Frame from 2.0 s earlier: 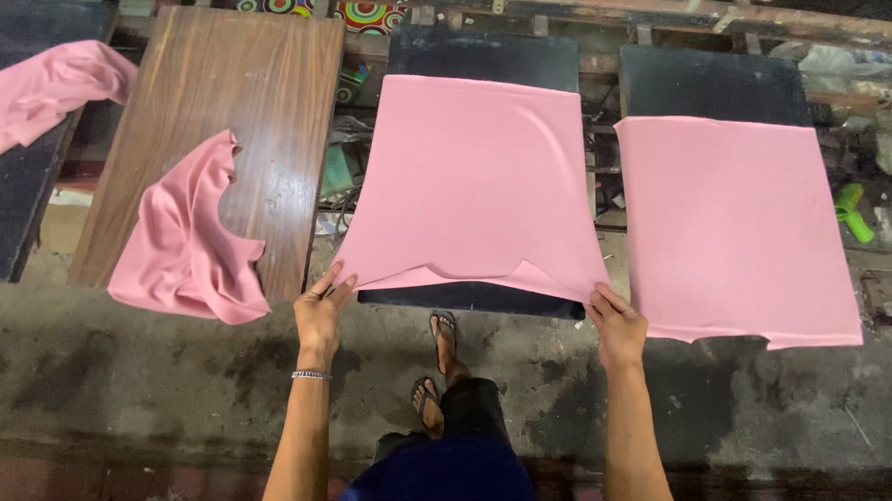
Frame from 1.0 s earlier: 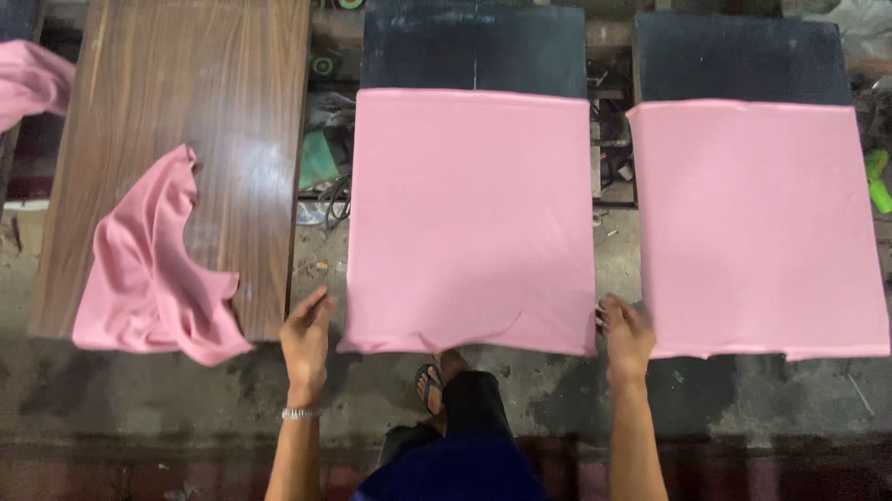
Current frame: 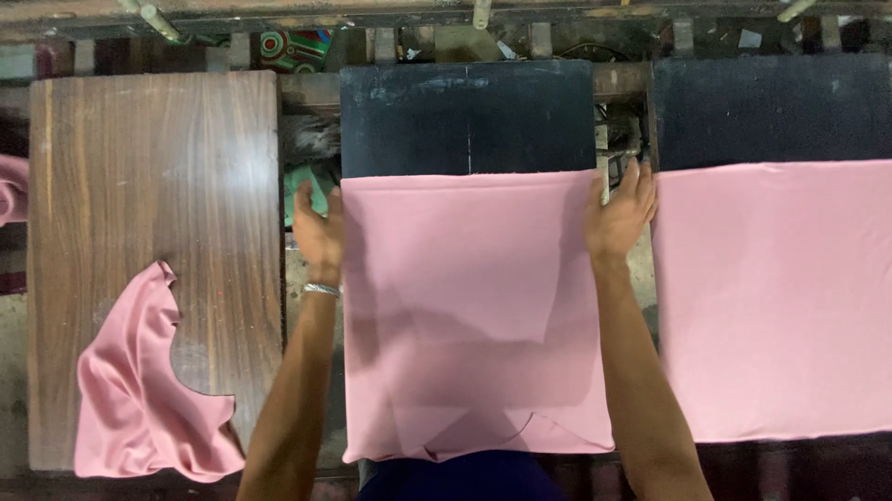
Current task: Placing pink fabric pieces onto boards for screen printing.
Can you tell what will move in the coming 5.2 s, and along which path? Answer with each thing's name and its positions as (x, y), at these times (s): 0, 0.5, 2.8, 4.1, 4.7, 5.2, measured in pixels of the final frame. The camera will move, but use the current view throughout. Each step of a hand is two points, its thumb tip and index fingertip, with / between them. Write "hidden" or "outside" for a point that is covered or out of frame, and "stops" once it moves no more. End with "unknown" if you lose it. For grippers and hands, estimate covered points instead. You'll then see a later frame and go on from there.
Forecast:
pink fabric piece: (474, 313) (477, 305) (517, 284) stops
pink fabric piece: (142, 387) (142, 387) (50, 55) (75, 338) (73, 383) (108, 353)
left hand: (336, 190)/(318, 182) (449, 437)/(443, 392) outside outside outside outside
right hand: (595, 173)/(624, 162) (520, 376)/(572, 370) (168, 150)/(198, 159) (234, 458)/(245, 438) outside/(253, 483) (269, 453)/(295, 436)

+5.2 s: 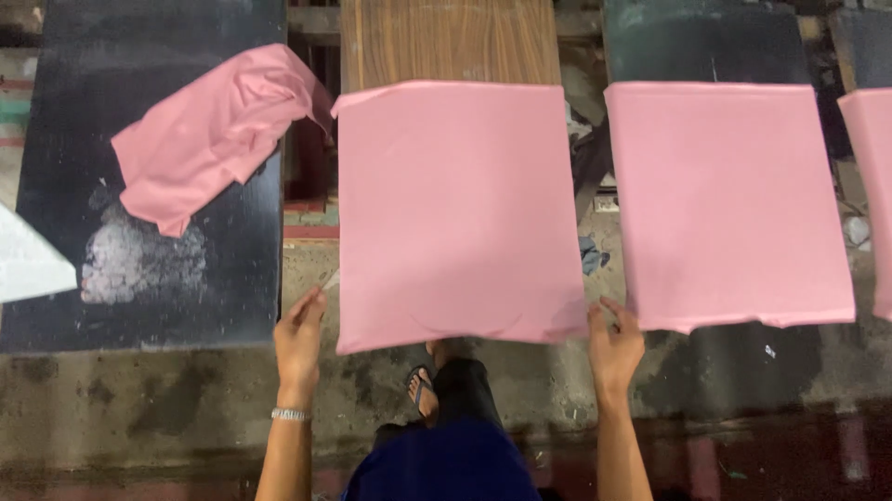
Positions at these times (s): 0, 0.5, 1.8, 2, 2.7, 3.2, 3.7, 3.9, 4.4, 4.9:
pink fabric piece: (220, 135) (220, 135) (220, 135) (220, 135) (220, 135) (305, 172) (276, 252) (288, 292) (246, 370) (196, 233)
white fabric piece: (28, 262) (28, 262) (28, 262) (28, 262) (28, 262) outside outside stops
left hand: (324, 292)/(319, 288) (337, 121)/(337, 125) (453, 213)/(432, 178) (445, 280)/(430, 239) outside outside (97, 245)/(124, 236) (102, 326)/(147, 322) outside outside
right hand: (594, 306)/(602, 299) (563, 116)/(566, 126) (483, 191)/(530, 167) (499, 256)/(546, 235) (322, 219)/(322, 192) (284, 99)/(291, 114) (53, 211)/(70, 201) (126, 247)/(142, 226) (174, 362)/(168, 357) (145, 137)/(139, 152)

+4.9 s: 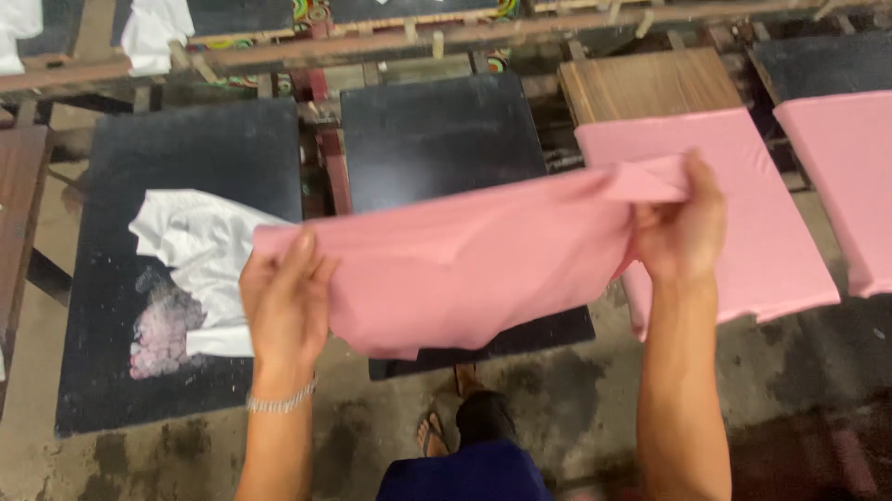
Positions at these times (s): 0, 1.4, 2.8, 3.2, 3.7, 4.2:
pink fabric piece: (467, 264) (455, 187) (463, 229) (462, 229) (457, 203) (448, 236)
left hand: (307, 240)/(292, 255) (352, 288)/(340, 281) (354, 228)/(338, 231) (342, 170)/(340, 172) (472, 265)/(461, 237) (451, 365)/(464, 333)
right hand: (687, 155)/(687, 164) (584, 257)/(583, 264) (554, 205)/(552, 218) (540, 141)/(543, 148) (481, 225)/(509, 194) (501, 329)/(543, 309)

